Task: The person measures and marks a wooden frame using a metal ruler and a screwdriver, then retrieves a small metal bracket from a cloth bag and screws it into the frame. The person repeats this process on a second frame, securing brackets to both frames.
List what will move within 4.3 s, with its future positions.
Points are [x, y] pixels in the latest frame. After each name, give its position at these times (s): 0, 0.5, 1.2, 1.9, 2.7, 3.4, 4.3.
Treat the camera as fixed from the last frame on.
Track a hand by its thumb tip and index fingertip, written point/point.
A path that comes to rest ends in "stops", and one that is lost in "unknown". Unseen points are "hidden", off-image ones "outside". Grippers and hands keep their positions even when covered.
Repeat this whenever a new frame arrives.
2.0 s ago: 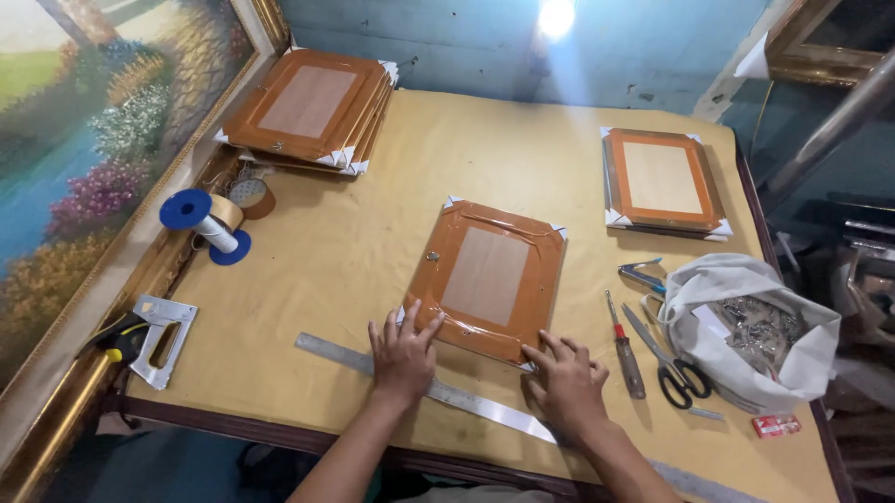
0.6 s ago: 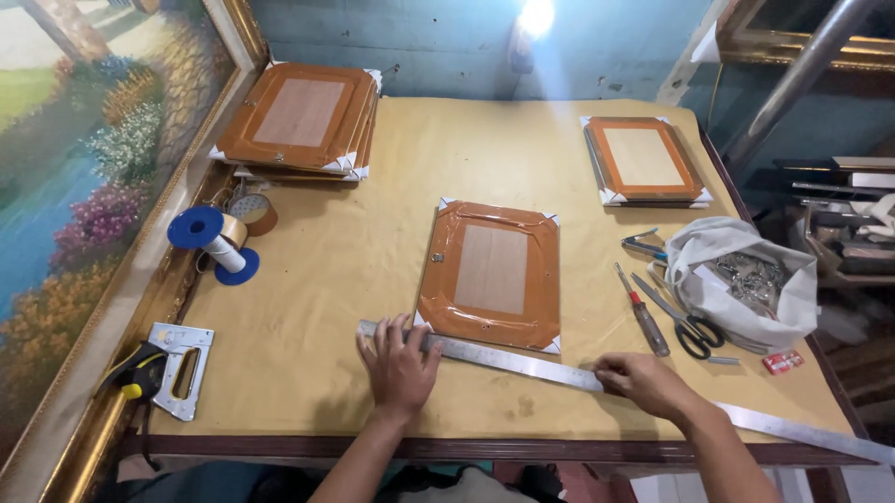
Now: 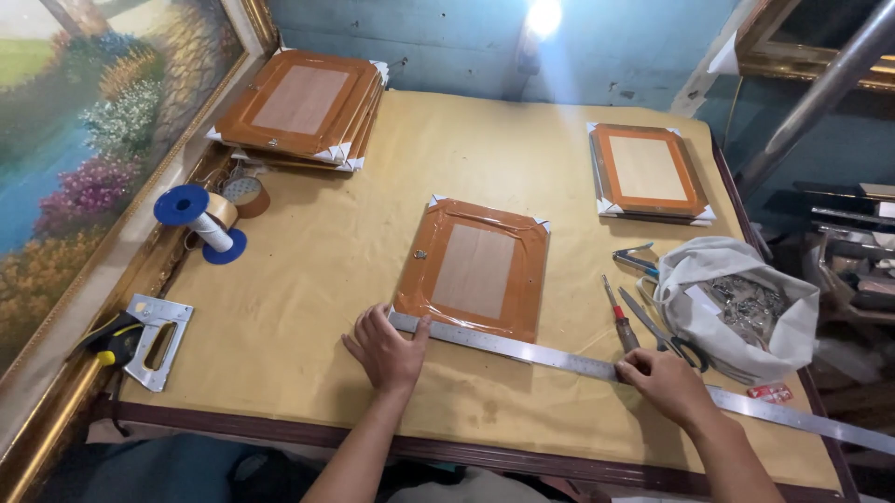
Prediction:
long metal ruler: [636, 377] [631, 377] [631, 378] [625, 377] [622, 381] [617, 380] [607, 375]
screwdriver with clear and red handle: [620, 317] [617, 307] [617, 293] [552, 300] [520, 307] stops
right hand: [620, 364]/[623, 380] [624, 334]/[621, 323] [613, 300]/[620, 278] [529, 289]/[547, 289] [494, 305]/[490, 293] [483, 310]/[480, 305] [487, 313]/[488, 308]

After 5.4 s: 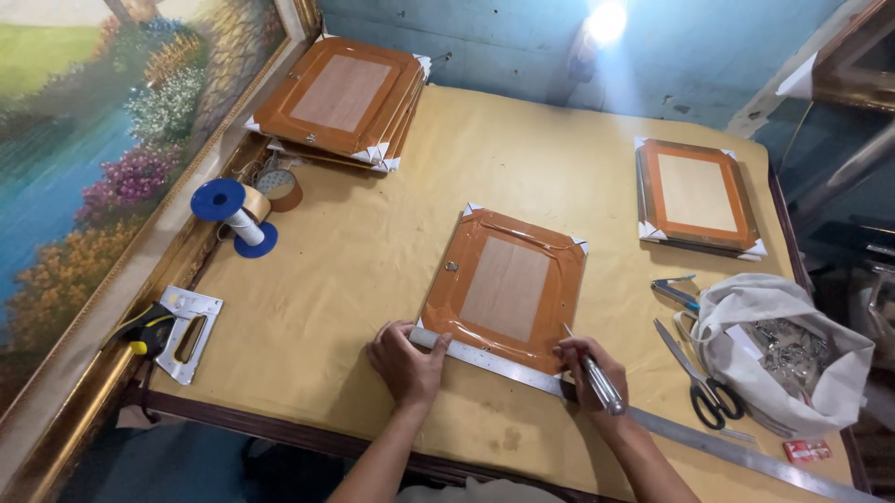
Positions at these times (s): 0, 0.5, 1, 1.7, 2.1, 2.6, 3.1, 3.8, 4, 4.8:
long metal ruler: [638, 416] [582, 426] [578, 433] stops
screwdriver with clear and red handle: [592, 369] [586, 413] [600, 388] [807, 396] outside [894, 362] [876, 350] [851, 342] [860, 340] [822, 321]
left hand: [448, 335]/[409, 332] [355, 342]/[318, 341] [356, 327]/[330, 303] [604, 362]/[593, 330] [750, 374]/[746, 361] [805, 323]/[806, 324] [784, 303]/[793, 306] [770, 315]/[769, 316] [770, 320]/[781, 314] [783, 311]/[787, 308]
right hand: [568, 348]/[561, 346] [566, 392]/[562, 388] [574, 354]/[581, 345] [771, 411]/[801, 356] outside [861, 348]/[866, 334] [858, 351]/[867, 360] [839, 345]/[842, 350] [850, 343]/[853, 348] [809, 321]/[811, 326]

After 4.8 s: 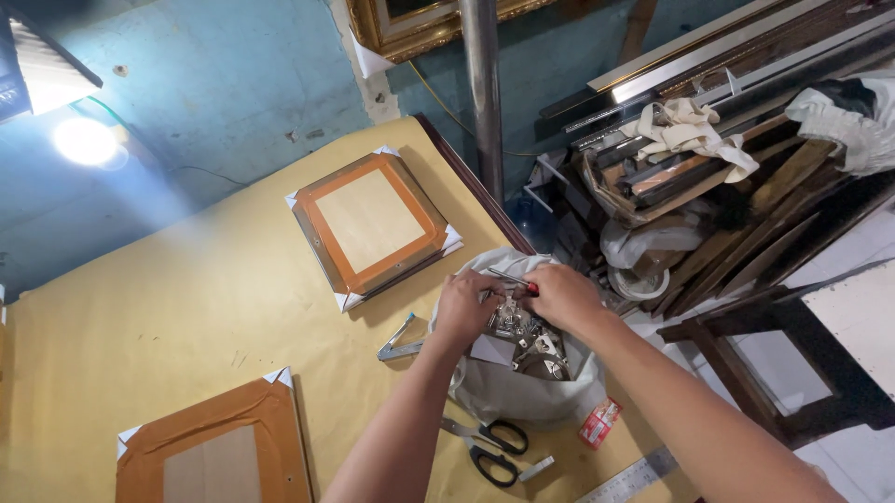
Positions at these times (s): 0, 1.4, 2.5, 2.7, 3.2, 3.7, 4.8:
screwdriver with clear and red handle: [531, 288] [485, 420] outside outside outside outside outside
small metal hanging bracket: hidden [400, 463] outside outside outside outside outside
left hand: [500, 298]/[501, 293] [408, 475]/[396, 454] outside outside outside outside outside
right hand: [520, 298]/[528, 297] [456, 436]/[454, 420] outside outside outside outside outside

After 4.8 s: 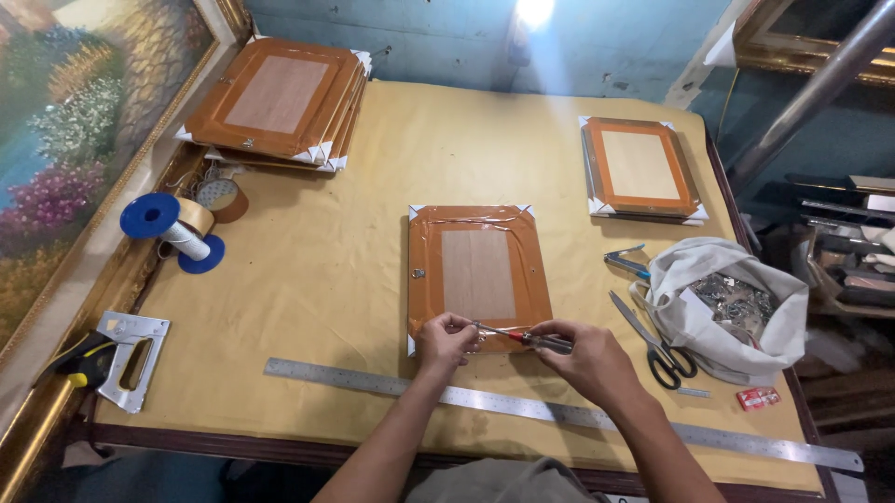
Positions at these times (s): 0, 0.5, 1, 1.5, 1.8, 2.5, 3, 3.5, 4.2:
screwdriver with clear and red handle: [526, 338] [536, 343] [532, 343] [535, 327] [525, 320] [520, 315] [517, 313] stops
left hand: [475, 330]/[471, 325] [478, 333]/[477, 326] [478, 336]/[481, 330] [481, 332]/[488, 328] [485, 331]/[487, 334] [484, 329]/[486, 328] stops
right hand: [540, 354]/[532, 333] [551, 358]/[545, 340] [545, 358]/[539, 338] [552, 333]/[546, 316] [542, 319]/[536, 303] [536, 308]/[521, 307] [529, 309]/[519, 311] [518, 313]/[510, 316] [519, 307]/[507, 308]

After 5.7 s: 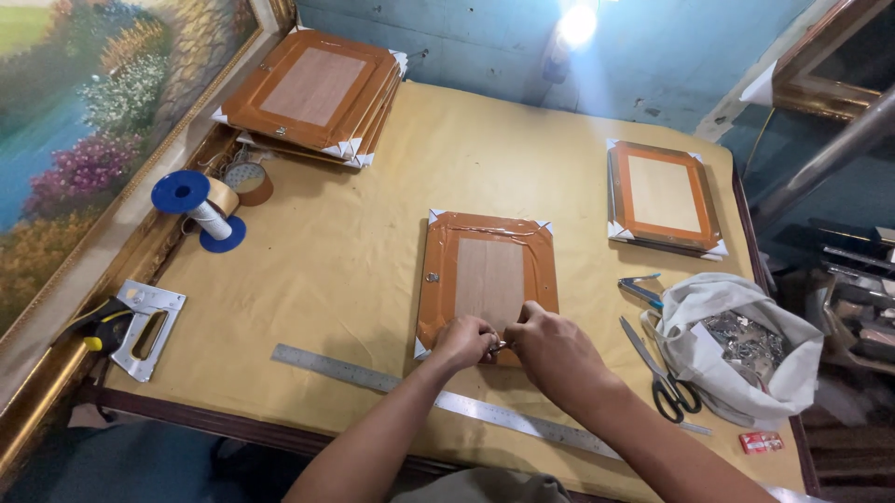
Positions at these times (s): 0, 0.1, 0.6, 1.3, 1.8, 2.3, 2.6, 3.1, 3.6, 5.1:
screwdriver with clear and red handle: [515, 338] [514, 339] [523, 348] [522, 356] [520, 350] [524, 353] [529, 350] [532, 349] [526, 340] [518, 332]
right hand: [522, 345]/[517, 349] [524, 347]/[523, 348] [544, 362]/[515, 352] [532, 366]/[533, 357] [525, 356]/[518, 344] [539, 369]/[520, 352] [553, 376]/[541, 322] [548, 367]/[535, 320] [542, 355]/[535, 319] [519, 320]/[533, 324]

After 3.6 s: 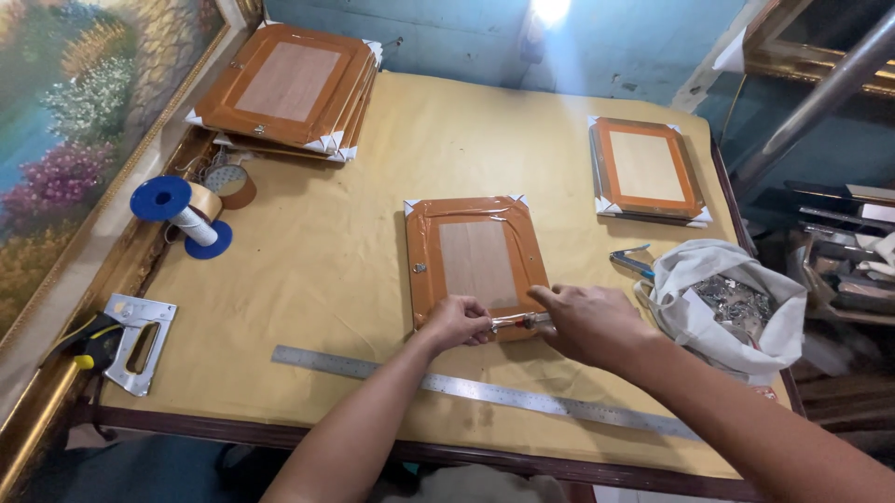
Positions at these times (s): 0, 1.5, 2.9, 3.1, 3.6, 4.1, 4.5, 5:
screwdriver with clear and red handle: [529, 320] [520, 313] [525, 309] [514, 312] [515, 312] [511, 313] [517, 309] [519, 299]
left hand: [489, 324]/[489, 320] [491, 327]/[491, 321] [492, 342]/[493, 334] [494, 340]/[494, 334] [496, 341]/[498, 337] [493, 341]/[497, 335] [493, 336]/[496, 330] [494, 319]/[484, 312]
right hand: [545, 333]/[535, 298] [520, 301]/[533, 304] [543, 302]/[522, 315] [522, 310]/[522, 320] [518, 307]/[523, 320] [519, 308]/[519, 318] [536, 301]/[515, 312] [529, 285]/[526, 277]

